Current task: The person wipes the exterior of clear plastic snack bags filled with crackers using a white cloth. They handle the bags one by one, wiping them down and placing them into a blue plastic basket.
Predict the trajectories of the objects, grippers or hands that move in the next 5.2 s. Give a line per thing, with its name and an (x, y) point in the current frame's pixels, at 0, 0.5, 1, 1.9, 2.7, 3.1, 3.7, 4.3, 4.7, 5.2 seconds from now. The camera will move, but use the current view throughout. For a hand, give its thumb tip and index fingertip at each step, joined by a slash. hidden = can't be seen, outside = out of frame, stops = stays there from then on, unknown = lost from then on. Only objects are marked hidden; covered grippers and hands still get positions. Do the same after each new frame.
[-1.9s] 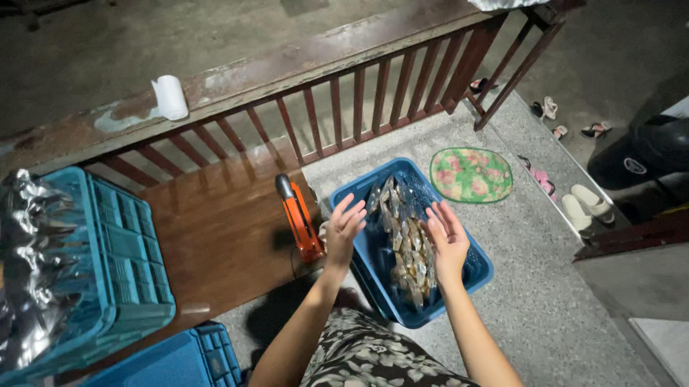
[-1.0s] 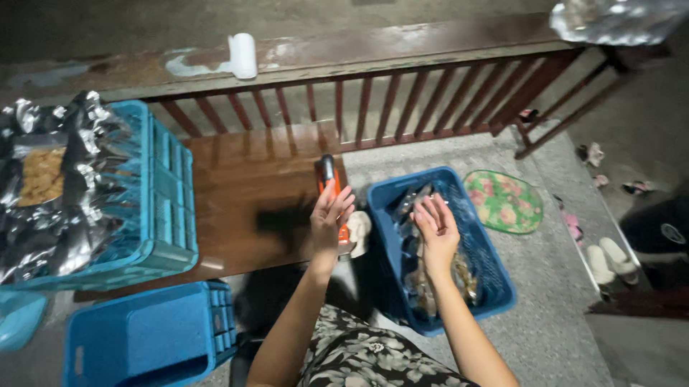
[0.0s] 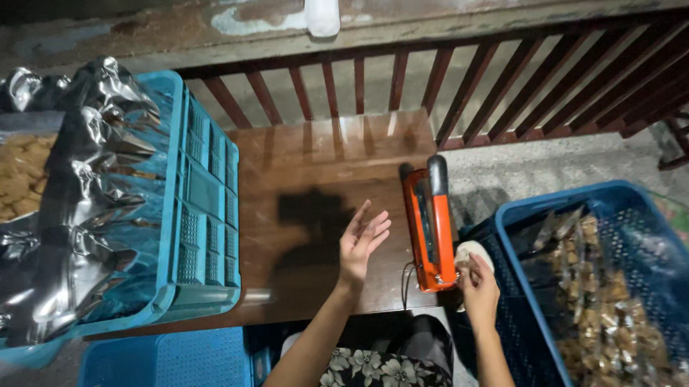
white cloth: (473, 260) (471, 239) (466, 262) (369, 256) (384, 241) (367, 227) (355, 232) (304, 207) (347, 219) (383, 266)
clear and silver bag of crackers: hidden hidden hidden hidden hidden hidden hidden (175, 186) (295, 246) (339, 286)
left hand: (371, 225)/(368, 203) (345, 219)/(343, 197) (330, 218)/(330, 198) (343, 227)/(340, 219) (348, 207)/(339, 207) (324, 185)/(318, 183) (136, 166)/(89, 170) (174, 188)/(186, 177) (315, 216)/(292, 216) (336, 220)/(341, 227)
right hand: (462, 271)/(472, 255) (462, 257)/(467, 254) (480, 247)/(490, 243) (377, 220)/(361, 210) (379, 217)/(368, 208) (370, 205)/(357, 192) (372, 214)/(352, 200) (302, 219)/(304, 188) (358, 214)/(361, 189) (379, 244)/(376, 224)

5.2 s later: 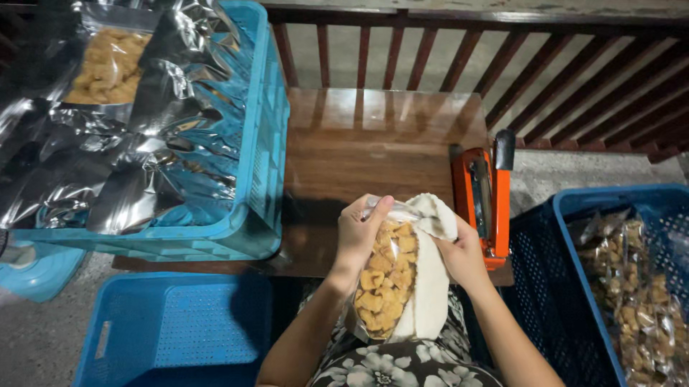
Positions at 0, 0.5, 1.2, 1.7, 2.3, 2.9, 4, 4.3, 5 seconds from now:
white cloth: (431, 258) (465, 250) (419, 219) (424, 219) (435, 223) (416, 230) (422, 223) (442, 223) (459, 185)
clear and silver bag of crackers: (385, 274) (392, 275) (399, 283) (410, 291) (390, 261) (378, 262) (385, 246) (402, 225) (416, 191)
left hand: (389, 201)/(391, 211) (385, 218)/(384, 211) (402, 213)/(407, 208) (401, 208)/(404, 202) (388, 198)/(391, 196) (392, 200)/(396, 195) (388, 176)/(390, 181) (381, 149)/(390, 156) (409, 222)/(412, 169)
right hand: (428, 234)/(427, 212) (484, 223)/(492, 207) (424, 232)/(421, 209) (417, 237)/(409, 225) (451, 220)/(447, 207) (415, 221)/(401, 210) (422, 212)/(422, 199) (429, 226)/(426, 208) (415, 216)/(435, 166)

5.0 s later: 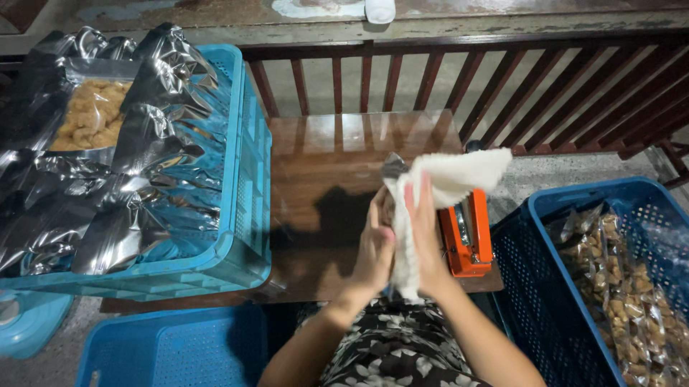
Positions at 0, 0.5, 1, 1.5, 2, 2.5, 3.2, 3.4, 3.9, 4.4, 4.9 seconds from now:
white cloth: (431, 196) (394, 241) (419, 255) (397, 230) (373, 221) (410, 258) (376, 214) (369, 202) (357, 185) (347, 227) (252, 216)
clear and silver bag of crackers: (392, 204) (368, 194) (368, 201) (377, 187) (351, 179) (361, 207) (333, 166) (324, 152) (308, 131) stops
left hand: (387, 235)/(388, 183) (376, 200)/(358, 174) (340, 186)/(360, 180) (362, 227)/(363, 196) (347, 202)/(348, 192) (346, 200)/(353, 198) (336, 194)/(319, 179) (332, 189)/(315, 172) (327, 184)/(316, 169) (314, 183)/(314, 177) (214, 229)/(196, 206)
right hand: (392, 228)/(407, 180) (381, 214)/(399, 187) (398, 239)/(402, 218) (368, 266)/(373, 228) (354, 232)/(386, 192) (405, 242)/(404, 221) (344, 178)/(347, 170) (337, 160)/(339, 149) (336, 166)/(342, 161) (350, 219)/(350, 205) (255, 233)/(245, 199)

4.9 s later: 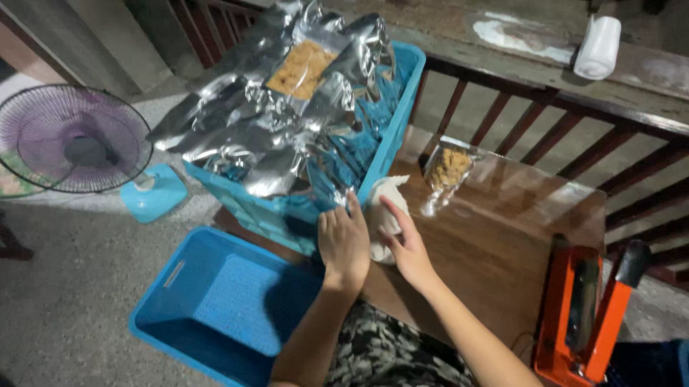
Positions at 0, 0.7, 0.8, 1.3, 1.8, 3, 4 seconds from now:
white cloth: (385, 217) (383, 239) (392, 230) (479, 267) (507, 272) (578, 330) (519, 304)
clear and silver bag of crackers: (303, 68) (303, 68) (303, 68) (301, 84) (419, 164) (468, 325) (466, 335)
left hand: (353, 215)/(347, 190) (366, 225)/(362, 217) (347, 190)/(350, 189) (276, 98)/(268, 109) (366, 214)/(366, 217) (500, 267)/(498, 267) (505, 274)/(506, 272)
right hand: (381, 233)/(386, 200) (386, 217)/(389, 192) (405, 218)/(407, 191) (506, 232)/(510, 209) (512, 231)/(508, 228) (571, 315)/(579, 299) (504, 314)/(521, 289)

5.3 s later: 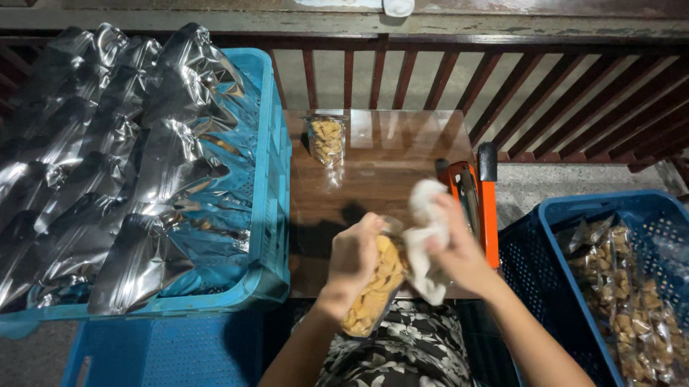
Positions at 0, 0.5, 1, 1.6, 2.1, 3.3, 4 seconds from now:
white cloth: (426, 239) (418, 259) (428, 265) (405, 235) (408, 240) (404, 227) (386, 202)
clear and silver bag of crackers: (374, 282) (371, 283) (378, 294) (374, 284) (384, 296) (374, 223) (383, 268)
left hand: (377, 221)/(378, 227) (378, 219)/(384, 215) (381, 221)/(389, 215) (371, 204)/(376, 206) (373, 222)/(381, 203) (384, 210)/(368, 180) (375, 231)/(382, 200)
right hand: (429, 241)/(434, 201) (402, 236)/(392, 216) (396, 234)/(390, 193) (404, 230)/(396, 208) (399, 237)/(394, 218) (386, 251)/(387, 237) (398, 195)/(388, 178)

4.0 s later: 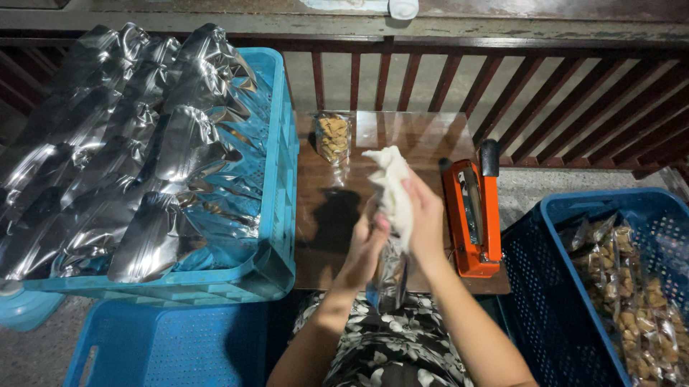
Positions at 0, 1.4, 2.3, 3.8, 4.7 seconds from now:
white cloth: (394, 196) (390, 248) (408, 241) (377, 223) (374, 212)
clear and silver bag of crackers: (390, 258) (359, 184) (382, 188) (342, 171) (325, 148)
left hand: (383, 219)/(390, 193) (343, 198)/(363, 198) (359, 192)/(367, 181) (328, 165)/(328, 160) (369, 189)/(364, 185)
right hand: (406, 188)/(396, 173) (374, 258)/(408, 218) (378, 275)/(375, 243) (353, 193)/(363, 166) (381, 226)/(376, 206)

